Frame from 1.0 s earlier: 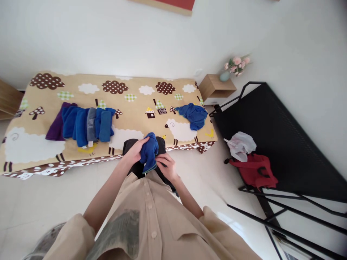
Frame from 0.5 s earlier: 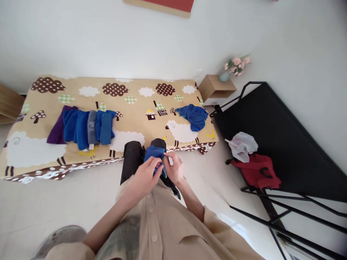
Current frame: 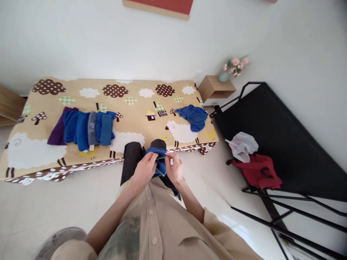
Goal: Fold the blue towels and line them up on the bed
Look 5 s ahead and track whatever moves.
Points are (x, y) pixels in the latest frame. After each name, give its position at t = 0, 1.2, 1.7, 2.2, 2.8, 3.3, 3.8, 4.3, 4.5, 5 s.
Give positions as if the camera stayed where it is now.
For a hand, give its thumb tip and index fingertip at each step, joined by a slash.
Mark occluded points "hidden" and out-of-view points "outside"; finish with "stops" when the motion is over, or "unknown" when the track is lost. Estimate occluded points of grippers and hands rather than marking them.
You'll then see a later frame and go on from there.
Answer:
blue towel with green trim: (158, 159) (83, 163) (76, 167) (117, 132) (143, 122) (154, 126) (154, 106) (150, 124) (151, 125) (151, 128)
right hand: (168, 157)/(165, 155) (152, 161)/(152, 160) (151, 167)/(149, 168) (187, 116)/(187, 116) (210, 112)/(208, 111) (197, 109)/(196, 108) (196, 104)/(195, 102) (184, 134)/(182, 135) (185, 138)/(183, 138) (185, 142)/(183, 142)

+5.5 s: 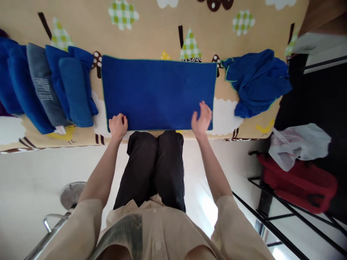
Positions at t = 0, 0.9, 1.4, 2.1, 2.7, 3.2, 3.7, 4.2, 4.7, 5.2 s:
blue towel with green trim: (159, 94) (159, 94) (159, 94) (159, 94) (159, 94) (159, 94) (167, 103) (156, 101) stops
left hand: (125, 118)/(124, 121) (125, 121)/(124, 121) (132, 115)/(135, 117) (138, 109)/(136, 98) (156, 107)/(158, 96) (131, 78)/(128, 66) (99, 55)/(96, 55) (113, 70)/(103, 58) (130, 122)/(128, 109) (132, 124)/(130, 110)
right hand: (196, 113)/(199, 103) (201, 111)/(206, 101) (200, 113)/(205, 103) (199, 116)/(204, 105) (199, 114)/(204, 105) (199, 115)/(205, 105) (199, 114)/(205, 106) (200, 114)/(205, 105) (201, 113)/(205, 103) (176, 92)/(182, 79)

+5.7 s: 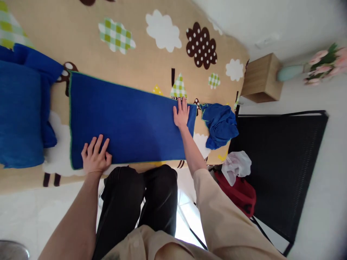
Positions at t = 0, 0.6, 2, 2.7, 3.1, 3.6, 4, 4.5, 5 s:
blue towel with green trim: (138, 124) (138, 124) (138, 124) (140, 122) (137, 120) (137, 120) (139, 118) (145, 117) (151, 116)
left hand: (110, 155)/(109, 139) (111, 155)/(109, 140) (146, 161)/(144, 157) (149, 158)/(148, 163) (147, 160)/(147, 163) (148, 160)/(148, 163) (148, 160)/(148, 164) (142, 171)/(142, 179) (37, 228)/(29, 220)
right hand: (175, 107)/(179, 98) (192, 103)/(197, 98) (185, 137)/(190, 129) (186, 137)/(190, 129) (175, 106)/(171, 100) (153, 96)/(158, 97) (157, 92)/(156, 88) (178, 89)/(182, 87) (291, 125)/(288, 137)

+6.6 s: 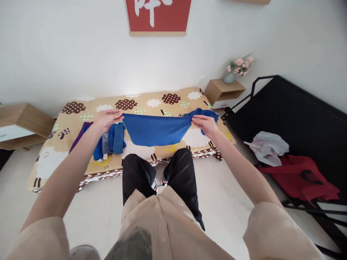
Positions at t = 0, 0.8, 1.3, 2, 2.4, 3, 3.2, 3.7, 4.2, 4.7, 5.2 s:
blue towel with green trim: (156, 129) (151, 106) (157, 132) (158, 142) (158, 141) (159, 143) (159, 143) (159, 141) (159, 142) (159, 137) (159, 137)
left hand: (123, 113)/(121, 112) (128, 99)/(127, 99) (141, 146)/(139, 144) (140, 158)/(138, 156) (143, 149)/(139, 150) (141, 133)/(141, 133) (141, 133)/(140, 133) (140, 130)/(139, 130) (141, 132)/(140, 131) (156, 130)/(155, 126) (152, 127)/(149, 127)
right hand: (190, 119)/(194, 117) (177, 98)/(178, 101) (176, 141)/(177, 141) (180, 152)/(182, 149) (174, 145)/(179, 143) (172, 129)/(173, 128) (171, 127)/(173, 129) (171, 124)/(174, 127) (171, 126)/(174, 126) (161, 127)/(162, 123) (168, 126)/(169, 122)

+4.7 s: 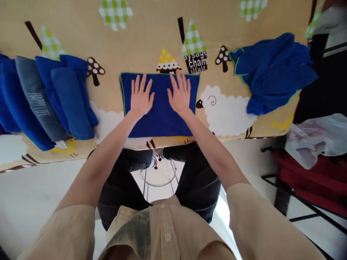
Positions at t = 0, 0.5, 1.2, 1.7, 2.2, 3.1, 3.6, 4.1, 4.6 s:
left hand: (155, 93)/(153, 81) (146, 85)/(140, 79) (127, 128)/(121, 118) (125, 136)/(124, 137) (123, 117)/(123, 113) (130, 87)/(122, 86) (128, 85)/(121, 84) unknown
right hand: (169, 87)/(171, 74) (183, 84)/(188, 71) (188, 113)/(193, 102) (192, 130)/(192, 131) (188, 129)/(194, 120) (185, 130)/(191, 121) (185, 129)/(191, 121) (187, 129)/(192, 121) (175, 126)/(176, 115)

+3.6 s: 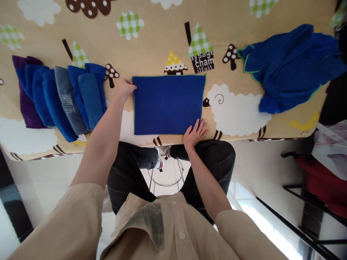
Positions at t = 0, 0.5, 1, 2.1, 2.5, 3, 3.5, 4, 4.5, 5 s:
blue towel with green trim: (168, 105) (167, 104) (166, 103) (163, 117) (164, 121) (165, 117) (166, 112) (165, 117) stops
right hand: (191, 127)/(198, 119) (192, 127)/(198, 119) (181, 123)/(183, 113) (194, 133)/(198, 133) (197, 143)/(195, 139) (197, 139)/(197, 134) (197, 129)/(198, 128) stops

